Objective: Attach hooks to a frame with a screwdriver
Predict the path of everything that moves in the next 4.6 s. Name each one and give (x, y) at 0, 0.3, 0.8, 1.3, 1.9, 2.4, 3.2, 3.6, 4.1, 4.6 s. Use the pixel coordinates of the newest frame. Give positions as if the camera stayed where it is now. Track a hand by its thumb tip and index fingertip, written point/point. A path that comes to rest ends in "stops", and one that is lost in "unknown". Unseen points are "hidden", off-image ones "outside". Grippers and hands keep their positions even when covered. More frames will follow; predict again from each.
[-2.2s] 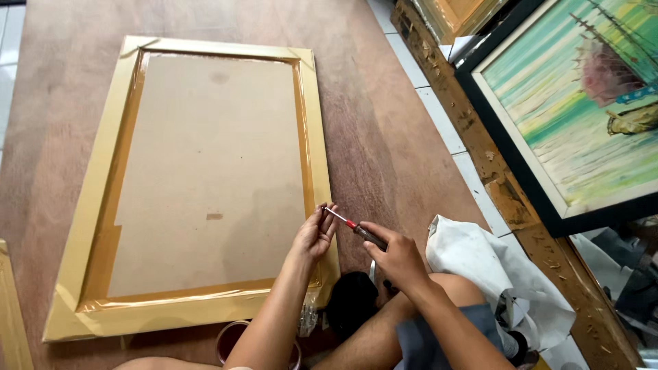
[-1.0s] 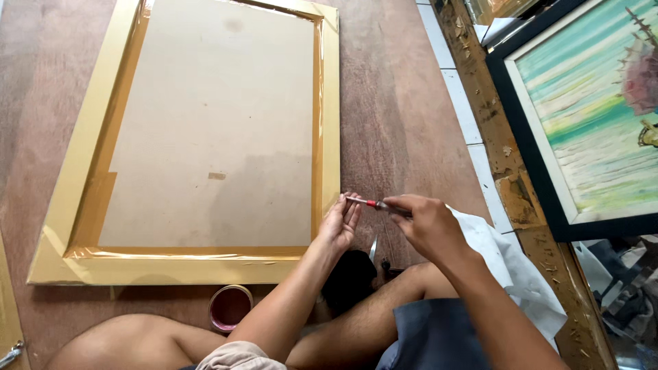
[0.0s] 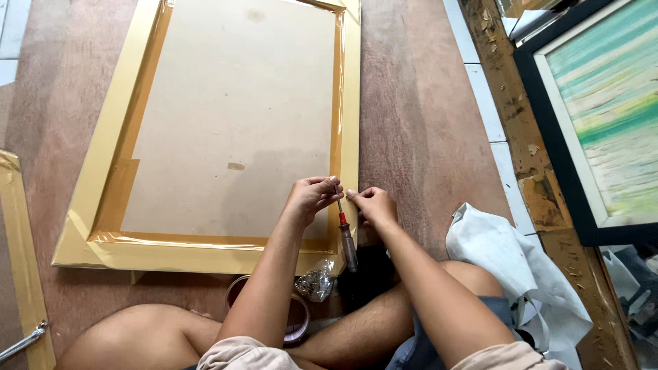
screwdriver with red-collared dark handle: (344, 227) (354, 224) (381, 201) (371, 194) (363, 189) (358, 180) (362, 179) (358, 176) (367, 180) (363, 184)
left hand: (336, 178)/(338, 181) (338, 179)/(340, 182) (351, 187)/(356, 185) (357, 192)/(357, 187) (356, 191)/(358, 188) (355, 190)/(359, 188) (333, 218)/(331, 217) (338, 214)/(344, 206) (334, 222)/(351, 196) (333, 222)/(350, 193)
right hand: (348, 193)/(357, 200) (371, 194)/(357, 205) (391, 211)/(383, 198) (388, 201)/(373, 192) (377, 190)/(367, 190) (361, 182)/(358, 183) (370, 169)/(371, 160) (345, 166)/(357, 166) (360, 170)/(381, 176) (347, 174)/(367, 172)

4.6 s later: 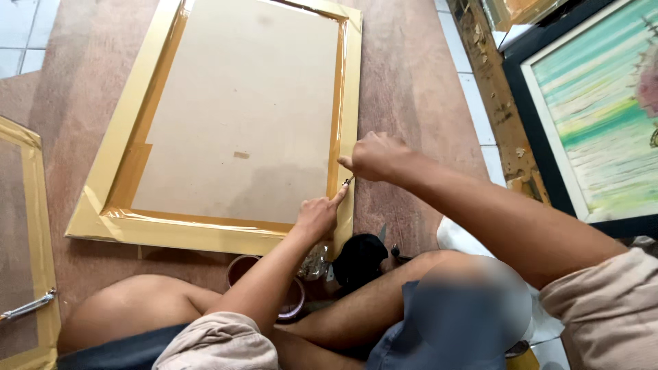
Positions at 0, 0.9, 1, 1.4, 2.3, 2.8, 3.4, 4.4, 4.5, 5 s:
screwdriver with red-collared dark handle: (357, 173) (363, 173) (362, 175) (364, 169) (364, 178) (366, 183) (382, 173) stops
right hand: (341, 162)/(361, 163) (359, 168)/(375, 173) (373, 168)/(357, 173) (374, 182)/(354, 152) (386, 181)/(365, 176) (381, 193)/(367, 186) (400, 173)/(392, 167) (397, 182)/(389, 175) (398, 182)/(389, 175) (394, 177)/(384, 171)

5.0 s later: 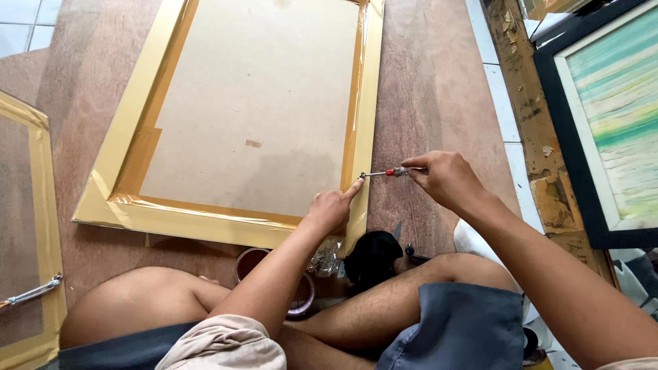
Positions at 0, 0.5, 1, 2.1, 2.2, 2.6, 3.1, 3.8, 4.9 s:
screwdriver with red-collared dark handle: (397, 172) (382, 167) (381, 175) (380, 170) (378, 174) (379, 178) (383, 179) (381, 177) (382, 184)
right hand: (414, 174)/(403, 166) (391, 167)/(379, 166) (395, 179)/(383, 173) (383, 176)/(382, 142) (386, 177)/(375, 172) (395, 179)/(372, 168) (400, 190)/(383, 186) (374, 174)/(399, 173) (404, 196)/(386, 195)

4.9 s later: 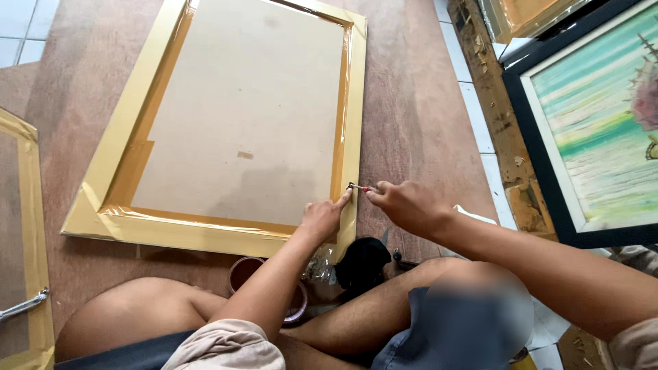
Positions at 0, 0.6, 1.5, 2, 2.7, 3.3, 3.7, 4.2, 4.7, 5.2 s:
screwdriver with red-collared dark handle: (371, 190) (370, 183) (368, 190) (393, 144) (362, 185) (362, 164) (351, 167) (346, 170) (345, 173) (377, 171)
small metal ring hook: (351, 186) (351, 185) (350, 184) (348, 196) (355, 202) (350, 173) (345, 174) (345, 178) (341, 178) (344, 183)
small metal screw: (353, 185) (353, 184) (353, 185) (293, 202) (298, 201) (341, 181) (338, 180) (338, 182) (334, 182) (342, 181)
left hand: (332, 214)/(350, 191) (333, 214)/(351, 190) (333, 214)/(350, 190) (341, 208)/(342, 194) (298, 204)/(293, 193) (346, 179)/(337, 171) (344, 177)/(334, 170) (347, 179)/(338, 171) (342, 178)/(329, 169) (346, 182)/(341, 181)
right hand: (391, 201)/(374, 200) (364, 183)/(374, 187) (383, 196)/(365, 188) (405, 158)/(404, 151) (354, 199)/(362, 191) (345, 175)/(352, 177) (342, 179)/(348, 171) (344, 180)/(350, 163) (345, 181)/(349, 163) (380, 189)/(382, 173)

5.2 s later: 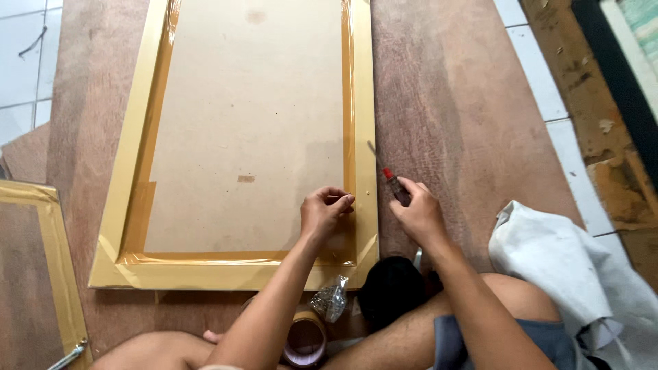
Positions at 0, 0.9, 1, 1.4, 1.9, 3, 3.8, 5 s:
screwdriver with red-collared dark handle: (391, 179) (402, 198) (401, 198) (397, 202) (389, 191) (372, 190) (381, 194) (382, 193)
small metal ring hook: (351, 200) (364, 191) (364, 190) (369, 195) (367, 196) (365, 197) hidden hidden
small metal screw: (350, 196) (368, 188) (368, 188) (373, 192) (368, 195) (366, 195) hidden hidden
left hand: (353, 198)/(348, 196) (364, 195)/(363, 189) (363, 196)/(364, 188) (365, 197)/(369, 191) (367, 188)/(371, 186) (364, 192)/(369, 189) (358, 194)/(365, 185) (361, 199)/(367, 188)
right hand: (395, 201)/(398, 179) (423, 213)/(413, 194) (421, 214)/(411, 195) (420, 208)/(400, 208) (414, 191)/(392, 191) (394, 180)/(373, 194) (379, 178)/(404, 185) (380, 181)/(402, 187)

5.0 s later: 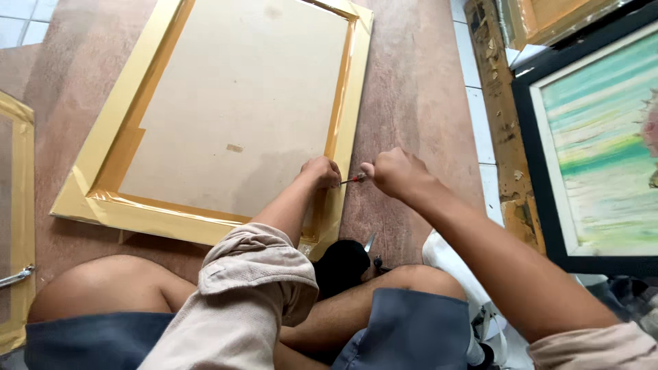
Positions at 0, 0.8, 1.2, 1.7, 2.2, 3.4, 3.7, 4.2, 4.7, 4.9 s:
left hand: (335, 187)/(341, 180) (336, 186)/(342, 180) (336, 187)/(342, 180) (339, 181)/(336, 177) (336, 210)/(336, 187) (334, 221)/(341, 191) (331, 226)/(339, 192) (332, 225)/(341, 190) (337, 232)/(343, 189) (337, 232)/(342, 190)
right hand: (361, 165)/(376, 176) (360, 165)/(373, 180) (354, 162)/(377, 170) (368, 175)/(359, 168) (358, 173)/(357, 171) (368, 184)/(363, 193) (354, 168)/(368, 161) (361, 193)/(360, 162) (376, 191)/(364, 186) (380, 191)/(354, 179)

